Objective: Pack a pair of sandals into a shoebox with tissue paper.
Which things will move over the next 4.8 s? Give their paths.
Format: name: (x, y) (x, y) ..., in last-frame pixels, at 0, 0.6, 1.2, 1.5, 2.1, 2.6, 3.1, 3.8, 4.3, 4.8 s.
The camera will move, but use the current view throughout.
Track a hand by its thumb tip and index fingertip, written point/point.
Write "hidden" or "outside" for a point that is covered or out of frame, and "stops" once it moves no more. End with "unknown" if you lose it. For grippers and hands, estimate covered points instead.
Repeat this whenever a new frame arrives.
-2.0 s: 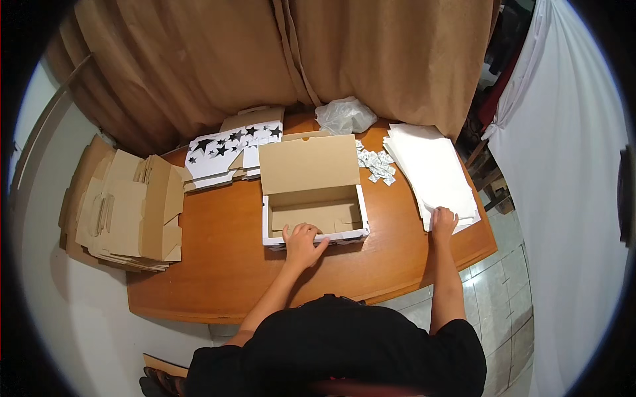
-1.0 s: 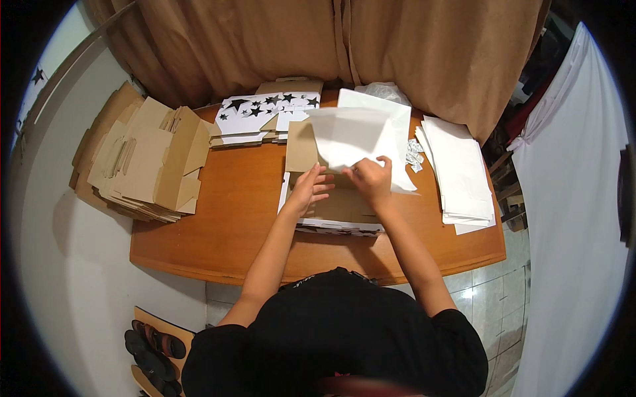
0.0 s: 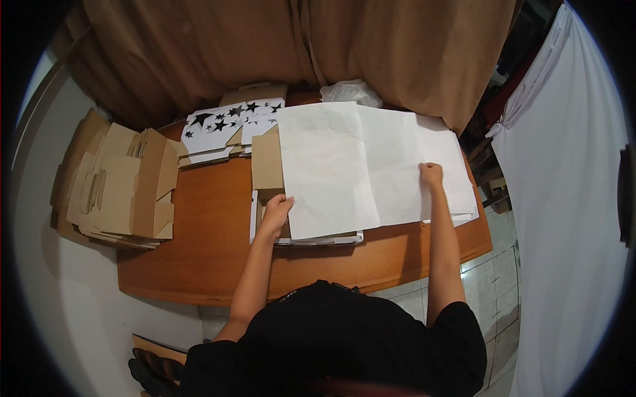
star-patterned shoebox: (270, 203) (270, 203) (270, 203) (270, 203) (270, 203) (270, 203) (306, 218) (263, 246) (248, 243) (244, 254)
white tissue paper sheet: (324, 171) (325, 177) (299, 187) (299, 187) (299, 188) (303, 190) (240, 211) stops
white tissue paper sheet: (393, 167) (420, 173) stops
left hand: (294, 197)/(295, 201) (290, 206)/(289, 205) (261, 216)/(251, 203) (315, 225)/(314, 215) (323, 231)/(314, 220) (327, 238)/(319, 226) (311, 254)/(299, 239) (259, 269)/(254, 258) (215, 340)/(210, 333) outside
right hand: (419, 164)/(421, 169) (410, 154)/(418, 141) (319, 191)/(315, 174) (315, 187)/(311, 166) (324, 187)/(321, 165) (333, 186)/(334, 163) (359, 190)/(358, 173) (303, 217)/(301, 200) (275, 221)/(280, 207) (192, 391)/(182, 387)

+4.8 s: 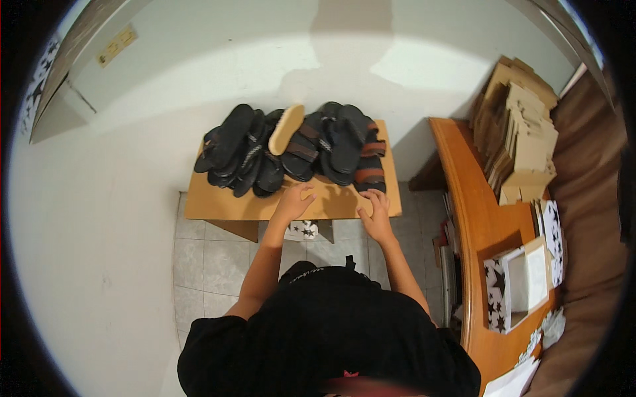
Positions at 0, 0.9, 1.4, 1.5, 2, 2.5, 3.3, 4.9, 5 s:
black sandal with patterned straps: (335, 173) (350, 178) (346, 165) (347, 159) (360, 165) (431, 238) (504, 224) (503, 272) (503, 272)
black sandal with patterned straps: (329, 114) (336, 122) (339, 126) (339, 126) (360, 113) (485, 228) (512, 297) (468, 328) (468, 328)
plain black flip-flop: (347, 137) (338, 127) (295, 129) (295, 129) (295, 129) (295, 129) (295, 129) hidden hidden
left hand: (315, 195)/(311, 187) (339, 166)/(341, 165) (343, 164)/(342, 161) (344, 164)/(343, 160) (356, 182)/(354, 162) (418, 236)/(434, 222) (505, 215)/(505, 224) (532, 251)/(527, 256) (532, 255)/(527, 259)
right hand: (362, 206)/(366, 193) (344, 139)/(347, 143) (354, 154)/(368, 153) (353, 158)/(363, 160) (375, 162)/(372, 156) (518, 214)/(515, 213) (536, 320)/(535, 323) (525, 299)/(551, 279) (523, 300)/(549, 278)

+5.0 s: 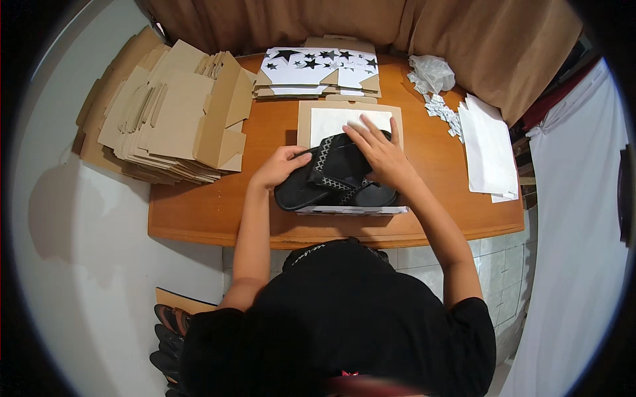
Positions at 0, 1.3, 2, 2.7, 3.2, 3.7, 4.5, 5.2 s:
star-patterned shoebox: (351, 189) (369, 166) (392, 157) (391, 159) (375, 166) stops
white tissue paper sheet: (333, 122) (333, 122) (333, 122) (333, 122) (333, 122) (333, 122) (380, 118) (387, 145)
black sandal with patterned straps: (326, 171) (359, 170) (368, 171) stops
small white silica gel packet: hidden hidden (448, 132) (439, 116) (371, 154) stops
left hand: (306, 153)/(312, 154) (324, 152)/(324, 130) (346, 146)/(348, 122) (343, 159)/(336, 138) (326, 166)/(317, 144) (342, 173)/(337, 162) (345, 155)/(342, 139) (342, 143)/(349, 138)
right hand: (371, 172)/(352, 128) (395, 171)/(396, 150) (445, 137)/(449, 135) (440, 123)/(439, 123) (414, 129)/(419, 119) (435, 148)/(431, 141) (414, 138)/(423, 121) (425, 157)/(426, 153)

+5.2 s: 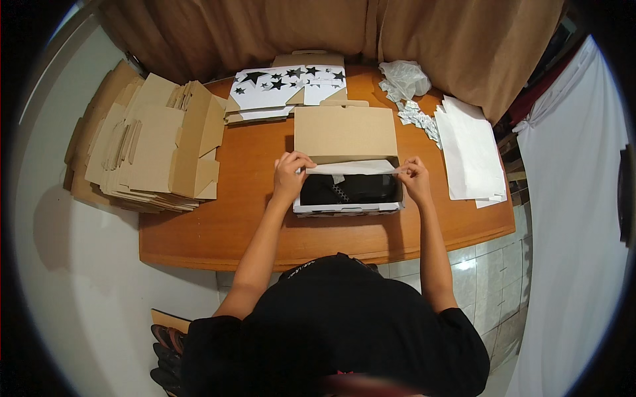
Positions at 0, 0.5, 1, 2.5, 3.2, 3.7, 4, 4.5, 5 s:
white tissue paper sheet: (350, 168) (347, 185) (345, 180) (338, 187) (338, 187) (338, 187) (338, 187) hidden hidden
left hand: (306, 169)/(311, 164) (311, 185)/(308, 173) (313, 185)/(306, 164) (320, 207)/(305, 184) (302, 203)/(291, 192) (296, 197)/(290, 192) (306, 210)/(301, 204) (330, 224)/(323, 210) (322, 230)/(331, 215)
right hand: (395, 174)/(396, 170) (391, 178)/(397, 173) (389, 180)/(393, 167) (400, 173)/(402, 160) (389, 143)/(393, 140) (406, 154)/(401, 146) (404, 186)/(397, 167) (372, 208)/(385, 193) (363, 208)/(368, 192)

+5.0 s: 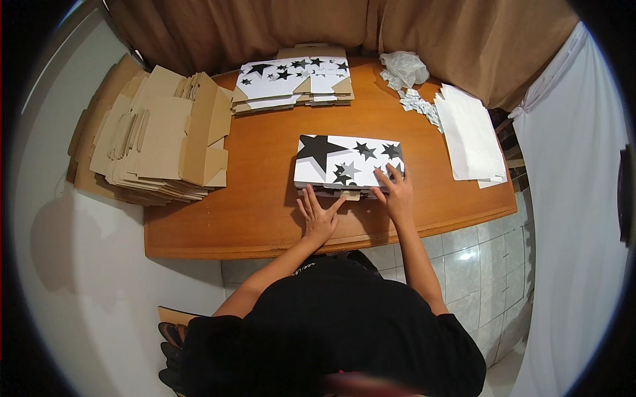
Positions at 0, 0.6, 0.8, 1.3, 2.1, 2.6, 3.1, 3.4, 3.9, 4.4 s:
star-patterned shoebox: (349, 165) (349, 165) (349, 165) (349, 165) (350, 166) (348, 164) (348, 170) (330, 199) (309, 228) (234, 356)
left hand: (334, 212)/(343, 196) (335, 213)/(345, 199) (333, 202)/(334, 188) (329, 188)/(330, 180) (328, 192)/(329, 183) (327, 190)/(329, 181) (326, 188)/(324, 181) (304, 210)/(287, 207) (314, 266)/(302, 253) (283, 389)/(247, 373)
right hand: (374, 187)/(379, 171) (373, 188)/(378, 174) (373, 188)/(378, 175) (371, 191)/(376, 178) (352, 194)/(353, 191) (352, 186)/(360, 175) (392, 160)/(399, 154) (373, 214)/(377, 214) (351, 253)/(341, 224) (304, 367)/(269, 339)

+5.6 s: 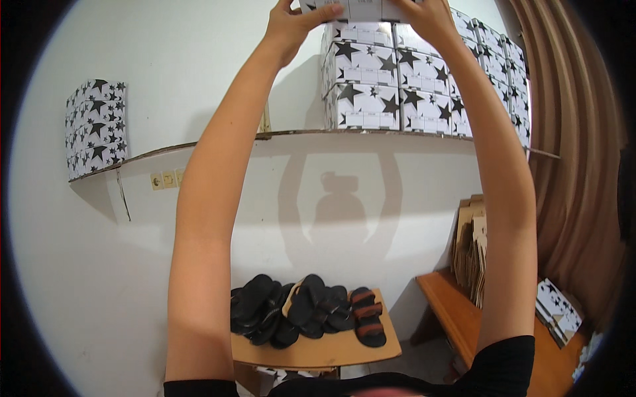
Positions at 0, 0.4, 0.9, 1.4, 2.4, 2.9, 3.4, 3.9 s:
left hand: (343, 5)/outside outside outside outside outside/(346, 6) outside/(334, 5) outside/(327, 7) (359, 38)/(348, 9)
right hand: outside outside outside outside outside (377, 1)/outside (380, 9)/outside (385, 35)/(392, 17)

